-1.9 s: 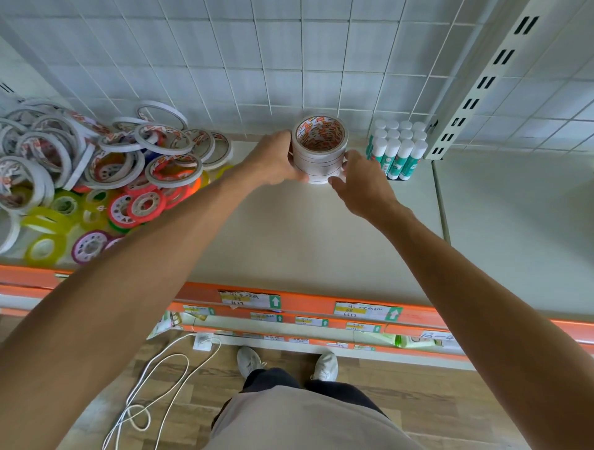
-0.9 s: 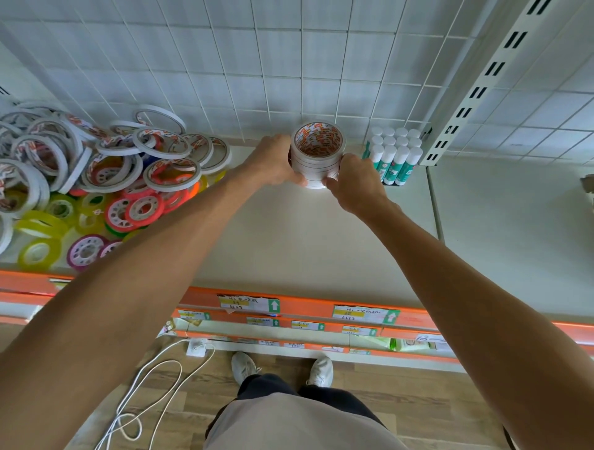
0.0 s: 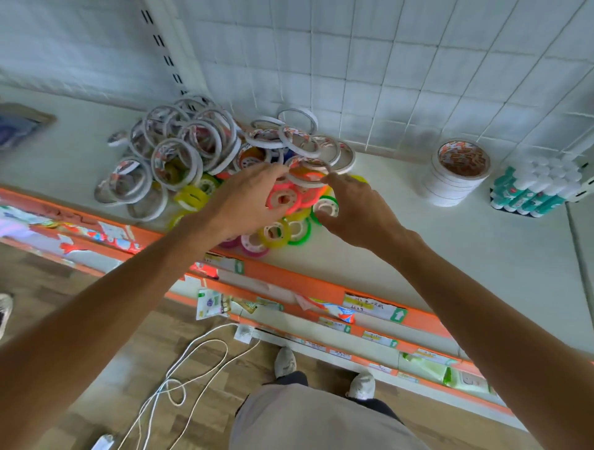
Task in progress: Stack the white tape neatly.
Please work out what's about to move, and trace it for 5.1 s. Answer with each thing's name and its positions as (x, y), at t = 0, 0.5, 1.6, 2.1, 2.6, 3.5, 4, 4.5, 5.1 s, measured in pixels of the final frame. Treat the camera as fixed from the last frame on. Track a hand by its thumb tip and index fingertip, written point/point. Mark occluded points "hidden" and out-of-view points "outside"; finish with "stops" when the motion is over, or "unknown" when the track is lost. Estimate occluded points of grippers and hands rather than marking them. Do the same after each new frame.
thin white tape roll: (175, 163) (171, 160) (120, 178) (125, 194) (221, 170) (384, 189) (386, 191) (391, 197) (394, 198)
thin white tape roll: (180, 167) (180, 167) (174, 166) (169, 158) (267, 169) (466, 155) stops
left hand: (289, 205)/(287, 170) (192, 191)/(187, 157) (129, 197)/(98, 160) (130, 213)/(107, 173) (225, 195)/(207, 144) (396, 215)/(386, 164) (402, 220)/(384, 165) (411, 224)/(389, 167) (411, 225)/(393, 164)
right hand: (316, 212)/(323, 180) (230, 182)/(237, 152) (200, 180)/(164, 148) (185, 181)/(154, 131) (258, 198)/(276, 137) (443, 176)/(490, 135) (443, 174)/(488, 137) (442, 174)/(489, 137) (435, 176)/(485, 137)

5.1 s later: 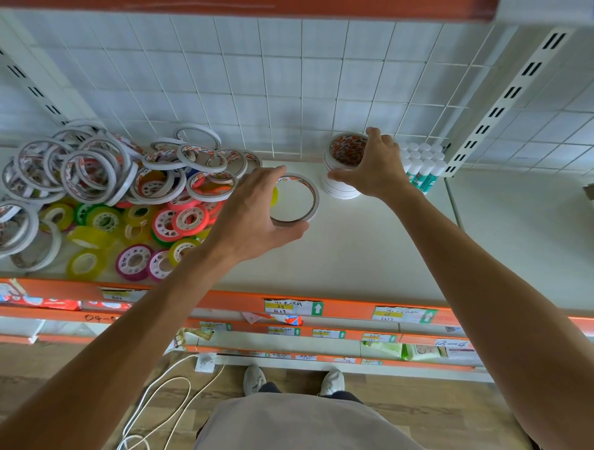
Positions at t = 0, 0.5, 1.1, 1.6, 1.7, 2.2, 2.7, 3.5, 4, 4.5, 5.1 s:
thin white tape roll: (292, 199) (293, 200) (294, 200) (348, 156) (356, 149) stops
left hand: (306, 223)/(282, 168) (306, 223)/(283, 169) (305, 222)/(282, 169) (361, 179)/(333, 145) (371, 171)/(344, 139) (374, 164)/(348, 128) (373, 166)/(346, 129) (368, 172)/(349, 125) (367, 174)/(348, 123) (306, 224)/(296, 168) (177, 258)/(160, 209)
right hand: (329, 173)/(365, 133) (329, 172)/(364, 134) (322, 171)/(368, 133) (361, 207)/(381, 174) (367, 210)/(384, 181) (392, 226)/(401, 200) (382, 223)/(391, 198) (375, 225)/(383, 202) (373, 222)/(380, 198) (345, 222)/(351, 196) (207, 229)/(206, 204)

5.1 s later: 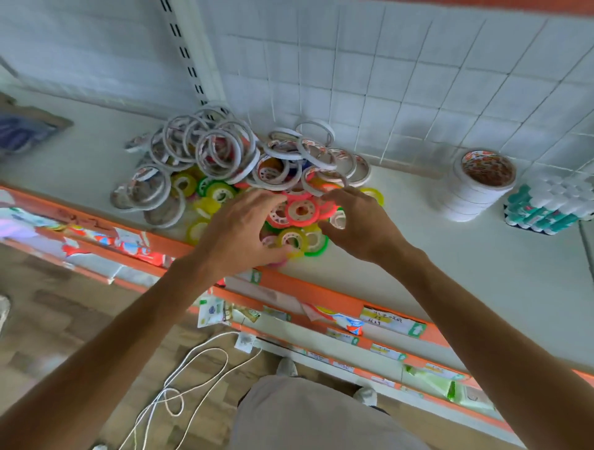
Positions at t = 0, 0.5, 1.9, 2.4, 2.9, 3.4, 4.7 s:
thin white tape roll: (148, 186) (148, 186) (107, 239) (127, 232) (295, 203) (378, 235) (394, 243)
thin white tape roll: (165, 208) hidden (155, 208) (176, 195) (366, 205) (502, 184) (495, 165)
left hand: (294, 247)/(283, 196) (197, 222)/(187, 190) (125, 249)/(96, 223) (147, 248)/(116, 215) (309, 233)/(289, 176) (397, 269)/(376, 204) (411, 275)/(391, 208)
right hand: (321, 223)/(322, 200) (245, 206)/(245, 188) (151, 232)/(165, 209) (178, 222)/(196, 209) (357, 239)/(373, 223) (478, 210)/(528, 174) (472, 183)/(525, 147)

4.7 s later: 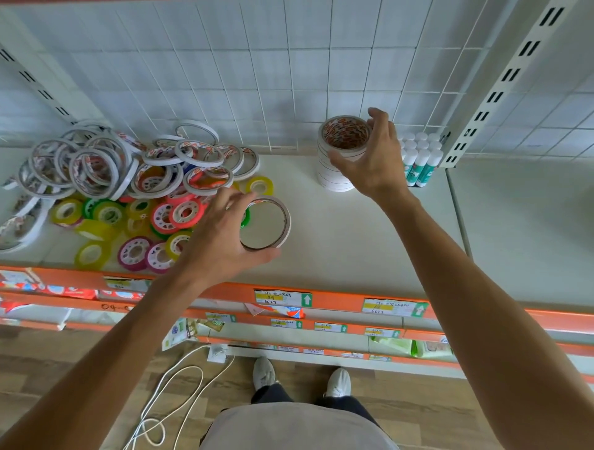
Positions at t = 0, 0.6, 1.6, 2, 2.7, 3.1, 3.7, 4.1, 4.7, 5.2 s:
thin white tape roll: (265, 225) (268, 222) (349, 122) (351, 129) stops
left hand: (279, 251)/(257, 192) (280, 248)/(264, 191) (364, 146)/(340, 104) (363, 153)/(341, 108) (363, 152)/(339, 110) (356, 165)/(339, 110) (260, 249)/(254, 210) (173, 268)/(160, 232) (73, 272)/(58, 244) (56, 272)/(46, 251)
right hand: (328, 154)/(368, 113) (323, 155)/(369, 111) (361, 193)/(380, 170) (369, 198)/(384, 177) (364, 198)/(374, 179) (358, 194)/(368, 174) (286, 216)/(288, 192) (199, 226)/(197, 200) (89, 206)/(88, 183) (92, 198)/(71, 143)

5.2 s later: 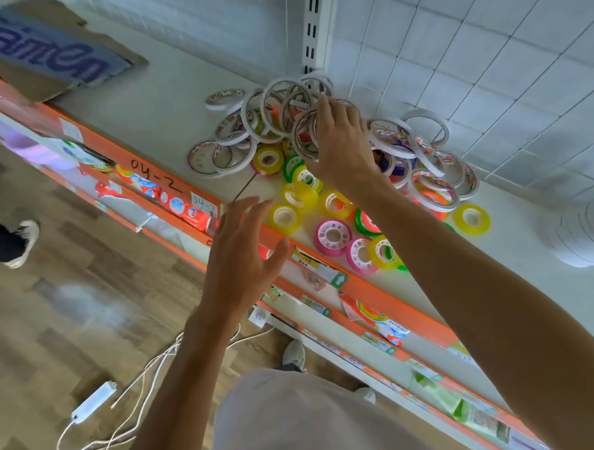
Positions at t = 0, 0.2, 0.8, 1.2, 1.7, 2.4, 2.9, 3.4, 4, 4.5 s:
thin white tape roll: (316, 135) (318, 130) (408, 162) (415, 186) (544, 199) outside outside stops
thin white tape roll: (339, 125) (338, 125) (335, 124) (337, 127) (415, 179) (551, 240) (547, 248) (540, 250) (544, 251) (555, 253)
left hand: (287, 237)/(272, 205) (289, 238)/(278, 205) (343, 154)/(335, 91) (336, 155)/(347, 93) (443, 216)/(412, 156) (565, 279)/(550, 204) (563, 288)/(546, 215) (558, 290)/(537, 213) (559, 290)/(542, 212) (567, 292)/(555, 215)
right hand: (308, 159)/(323, 95) (307, 159)/(330, 97) (379, 172)/(428, 142) (388, 198)/(438, 161) (505, 212)/(565, 174) outside outside outside outside outside

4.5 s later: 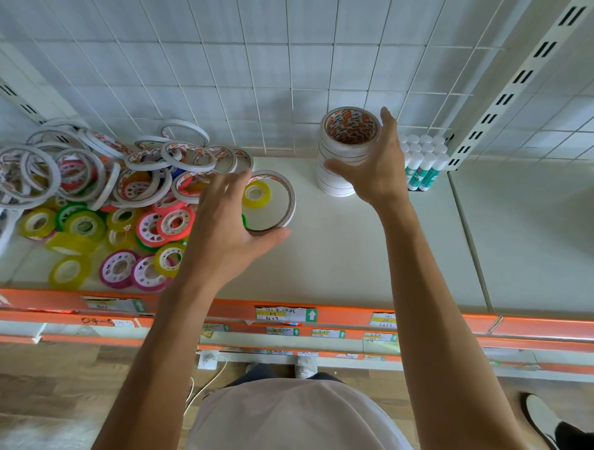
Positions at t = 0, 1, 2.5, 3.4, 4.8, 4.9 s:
thin white tape roll: (265, 201) (270, 198) (338, 175) (352, 122) stops
left hand: (286, 229)/(251, 171) (288, 226)/(254, 167) (333, 223)/(339, 142) (312, 191)/(308, 145) (318, 195)/(311, 156) (317, 192)/(312, 153)
right hand: (325, 162)/(384, 111) (314, 155)/(391, 133) (339, 213)/(341, 149) (339, 146)/(363, 121) (340, 173)/(372, 139) (335, 168)/(371, 140)

